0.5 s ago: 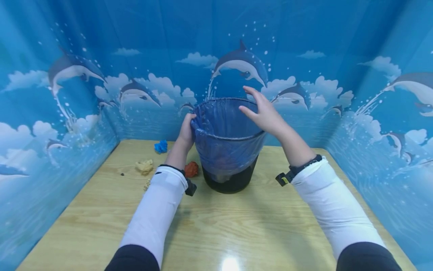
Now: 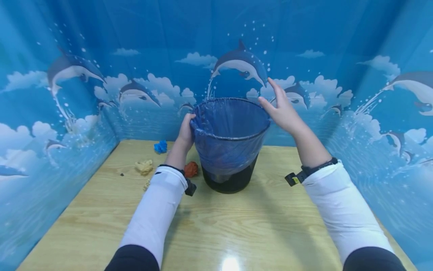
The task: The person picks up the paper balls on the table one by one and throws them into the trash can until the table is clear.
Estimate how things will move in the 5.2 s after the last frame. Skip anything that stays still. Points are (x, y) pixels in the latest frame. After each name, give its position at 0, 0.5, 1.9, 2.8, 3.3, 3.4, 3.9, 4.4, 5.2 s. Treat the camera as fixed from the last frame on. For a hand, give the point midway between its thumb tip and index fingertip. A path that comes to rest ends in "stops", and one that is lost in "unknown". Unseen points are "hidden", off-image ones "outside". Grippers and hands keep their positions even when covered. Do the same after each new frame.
right hand: (263, 87) (278, 91) (265, 114) (268, 117) stops

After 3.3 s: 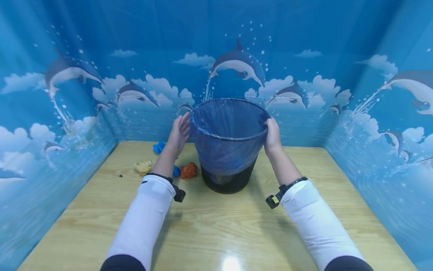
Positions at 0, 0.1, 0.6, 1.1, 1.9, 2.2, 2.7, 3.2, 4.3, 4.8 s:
orange paper ball: (189, 170) (189, 170) (189, 170) (189, 170) (192, 169) (192, 169) (190, 170) (189, 166) (169, 129) (178, 112)

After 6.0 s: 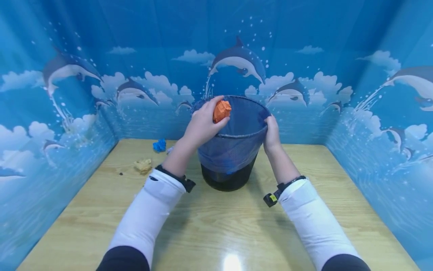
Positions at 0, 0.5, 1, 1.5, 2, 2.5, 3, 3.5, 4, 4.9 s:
orange paper ball: (222, 111) (225, 129) hidden hidden hidden hidden hidden hidden hidden hidden
left hand: (224, 108) (226, 104) (224, 102) (217, 99) (199, 100) (185, 117) (179, 141) (171, 157) (161, 174) (157, 187)

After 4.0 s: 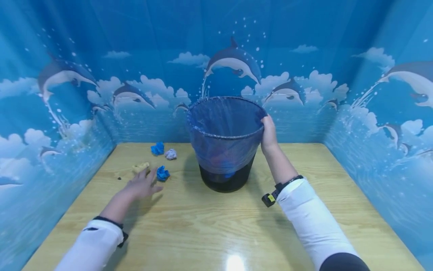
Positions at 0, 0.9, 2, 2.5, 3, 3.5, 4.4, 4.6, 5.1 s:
yellow paper ball: (153, 188) (153, 188) (154, 188) (155, 181) (158, 164) (162, 138) (190, 109) (202, 107) (221, 108)
left hand: (159, 177) (156, 190) (155, 192) (157, 185) (161, 165) (167, 137) (195, 104) (208, 103) (227, 106)

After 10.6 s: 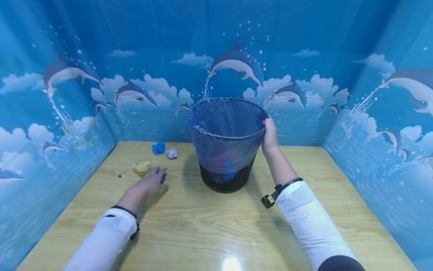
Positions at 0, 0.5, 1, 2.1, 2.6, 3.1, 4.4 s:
blue paper ball: (162, 176) (163, 180) (162, 181) (162, 166) (160, 148) (163, 127) (220, 93)
left hand: (166, 178) (167, 180) (164, 184) (165, 167) (165, 148) (168, 124) (228, 91)

